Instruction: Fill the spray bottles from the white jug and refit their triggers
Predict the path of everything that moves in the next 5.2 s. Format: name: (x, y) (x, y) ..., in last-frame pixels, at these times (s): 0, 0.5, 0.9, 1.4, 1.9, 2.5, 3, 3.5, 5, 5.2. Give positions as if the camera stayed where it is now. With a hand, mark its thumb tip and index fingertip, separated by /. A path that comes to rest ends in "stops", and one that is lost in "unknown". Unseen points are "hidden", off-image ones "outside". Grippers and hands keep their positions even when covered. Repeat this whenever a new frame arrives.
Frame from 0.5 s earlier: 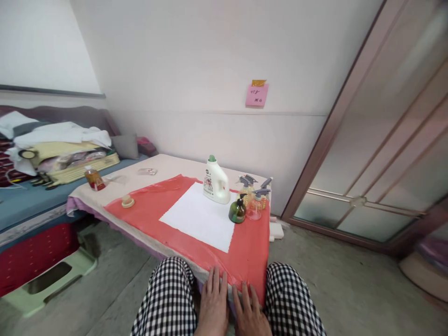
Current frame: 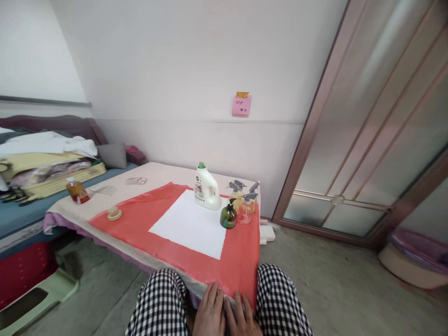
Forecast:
white detergent jug: (206, 189) (206, 189) (206, 189) (206, 189) (206, 189) (206, 189) (203, 188) (192, 203) (195, 194) (195, 194)
left hand: (214, 310)/(222, 291) (219, 305)/(225, 284) (213, 270)/(196, 242) (207, 271)/(192, 242) (209, 267)/(196, 244) (190, 199)/(188, 196) (163, 201)/(162, 202) (172, 199)/(173, 200) (225, 226)/(221, 206) (223, 223)/(220, 208)
right hand: (239, 315)/(225, 298) (242, 316)/(229, 287) (243, 269)/(252, 232) (241, 268)/(245, 234) (232, 272)/(233, 247) (214, 218)/(215, 210) (210, 186)/(213, 186) (206, 200)/(206, 198) (220, 211)/(222, 207) (225, 209)/(224, 207)

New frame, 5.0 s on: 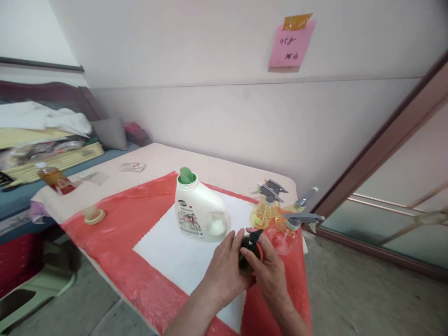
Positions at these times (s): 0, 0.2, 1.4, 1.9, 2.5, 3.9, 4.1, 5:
green pump bottle: (247, 257) (244, 256) (220, 257) (221, 258) (221, 259) (220, 258) (222, 262) (233, 253)
black pump head with tube: (253, 240) (247, 234) (187, 232) (186, 231) (185, 230) (181, 229) (185, 228) (155, 222)
left hand: (251, 273)/(243, 230) (248, 267)/(242, 234) (204, 228)/(209, 234) (204, 226)/(207, 234) (203, 226)/(207, 234) (197, 225)/(202, 235) (201, 226)/(206, 236) (147, 217)/(157, 215)
right hand: (244, 246)/(246, 234) (253, 243)/(249, 232) (238, 262)/(228, 241) (239, 275)/(230, 240) (236, 272)/(229, 240) (236, 260)/(226, 241) (235, 248)/(214, 255) (252, 258)/(242, 241)

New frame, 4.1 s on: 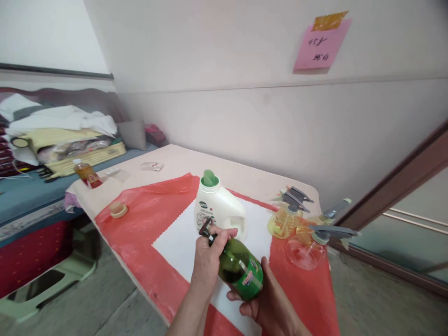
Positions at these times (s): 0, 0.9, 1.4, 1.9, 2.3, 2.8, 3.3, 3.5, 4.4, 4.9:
green pump bottle: (241, 269) (251, 260) (255, 187) (235, 166) (227, 152) (219, 152) (214, 157) (223, 166) (245, 254) (242, 252)
black pump head with tube: (207, 230) (177, 220) (184, 216) (181, 215) (177, 215) (173, 216) (174, 216) (175, 216) (186, 219) (209, 227)
left hand: (224, 230)/(228, 241) (171, 215)/(179, 214) (177, 210)/(184, 209) (175, 209)/(184, 209) (171, 210)/(181, 210) (166, 210)/(177, 210) (166, 211)/(178, 210) (168, 210)/(179, 210) (182, 216)/(187, 214) (210, 225)/(214, 221)
right hand: (257, 256)/(234, 260) (276, 269)/(264, 250) (275, 183)/(266, 171) (241, 156)/(241, 145) (225, 144)/(231, 134) (213, 144)/(216, 132) (209, 151)/(212, 134) (224, 163)/(234, 144) (267, 262)/(263, 237) (261, 270)/(262, 240)

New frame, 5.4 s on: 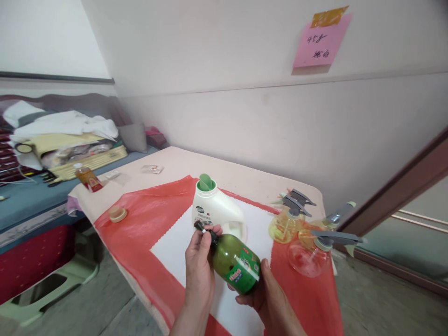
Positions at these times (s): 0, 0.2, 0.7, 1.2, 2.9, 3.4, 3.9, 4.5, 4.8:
green pump bottle: (235, 263) (234, 262) (235, 266) (235, 268) (156, 230) (184, 201) (182, 195) stops
black pump head with tube: (206, 232) (204, 231) (203, 233) (204, 232) (138, 222) (175, 186) (180, 180) stops
left hand: (208, 232)/(211, 228) (206, 231)/(210, 228) (205, 231)/(211, 229) (207, 232)/(210, 230) (151, 219)/(147, 220) (180, 189)/(178, 187) (175, 190)/(164, 188) (327, 268)/(310, 244) (351, 251)/(335, 245)
right hand: (258, 256)/(241, 252) (251, 273)/(246, 249) (258, 263)/(233, 262) (256, 258)/(233, 267) (250, 267)/(239, 267) unknown

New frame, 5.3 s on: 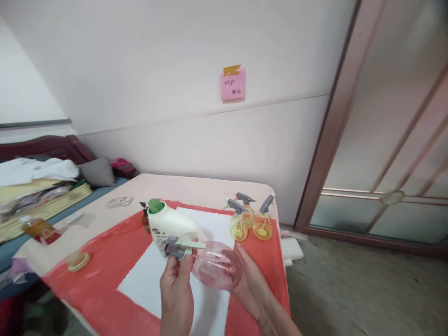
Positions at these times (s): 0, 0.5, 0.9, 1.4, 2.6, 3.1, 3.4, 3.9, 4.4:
clear pink spray bottle: (218, 266) (198, 289) (194, 286) (194, 289) (203, 276) (200, 214) (192, 200) (177, 186) (171, 184)
grey spray trigger with tube: (178, 247) (152, 260) (143, 261) (145, 260) (85, 268) (103, 260) (103, 259) (107, 257) (111, 254)
left hand: (190, 252)/(190, 247) (167, 256)/(174, 253) (161, 256)/(170, 254) (162, 256)/(170, 256) (105, 257)/(115, 260) (120, 250)/(128, 254) (119, 249)/(127, 254) (111, 252)/(128, 257) (117, 251)/(128, 262)
right hand: (236, 242)/(223, 250) (202, 262)/(191, 276) (201, 265)/(192, 267) (201, 263)/(187, 271) (206, 272)/(197, 258) (193, 215)/(197, 202) (177, 197)/(183, 186) (148, 184)/(164, 168) (140, 186)/(155, 168)

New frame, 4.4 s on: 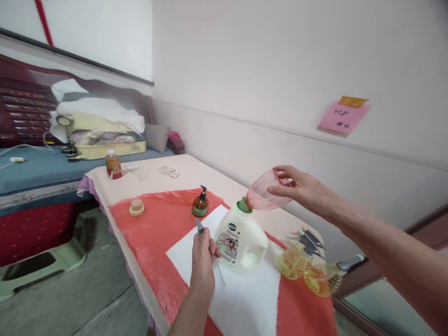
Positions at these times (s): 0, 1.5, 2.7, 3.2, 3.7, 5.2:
clear pink spray bottle: (270, 190) (268, 287) (273, 283) (268, 290) (265, 289) (214, 215)
grey spray trigger with tube: (200, 228) (248, 244) (267, 251) (267, 248) (255, 247) (249, 212)
left hand: (206, 228)/(209, 242) (227, 244)/(226, 241) (245, 256)/(243, 247) (246, 256)/(245, 248) (245, 255)/(247, 249) (206, 216)/(192, 210)
right hand: (268, 185)/(272, 170) (296, 291)/(279, 276) (289, 299)/(274, 273) (287, 291)/(257, 282) (287, 297)/(261, 275) (290, 286)/(274, 289)

